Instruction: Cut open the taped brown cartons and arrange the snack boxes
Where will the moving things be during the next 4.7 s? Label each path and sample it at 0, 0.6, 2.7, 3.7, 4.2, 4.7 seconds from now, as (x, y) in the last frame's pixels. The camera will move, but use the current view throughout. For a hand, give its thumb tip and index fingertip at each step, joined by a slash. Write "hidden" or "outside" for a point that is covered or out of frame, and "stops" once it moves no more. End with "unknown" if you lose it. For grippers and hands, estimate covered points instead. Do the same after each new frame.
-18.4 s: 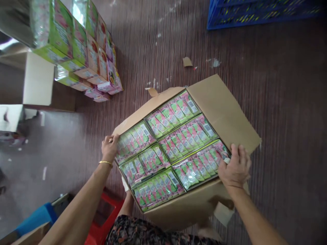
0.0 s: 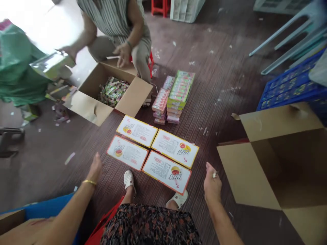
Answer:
small white utility knife: (215, 175) (191, 141) (156, 122) hidden hidden hidden
left hand: (98, 160)/(97, 159) (129, 147)/(126, 142) (138, 126)/(130, 124) (138, 127)/(130, 124) (139, 127)/(132, 121) unknown
right hand: (210, 167)/(205, 163) (183, 145)/(183, 141) (154, 121)/(157, 126) unknown

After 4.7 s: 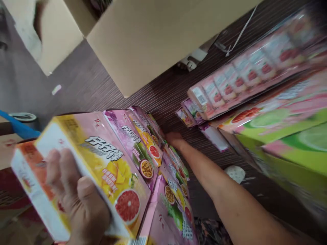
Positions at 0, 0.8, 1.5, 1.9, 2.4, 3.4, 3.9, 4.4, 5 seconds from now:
small white utility knife: hidden (191, 236) (226, 243) outside (205, 226) (185, 171) (199, 190) (235, 236) outside
right hand: (163, 136)/(165, 139) outside/(196, 243) outside outside (204, 219)/(205, 218) (186, 177)/(188, 179) (183, 161)/(182, 161) (240, 237)/(223, 229) outside

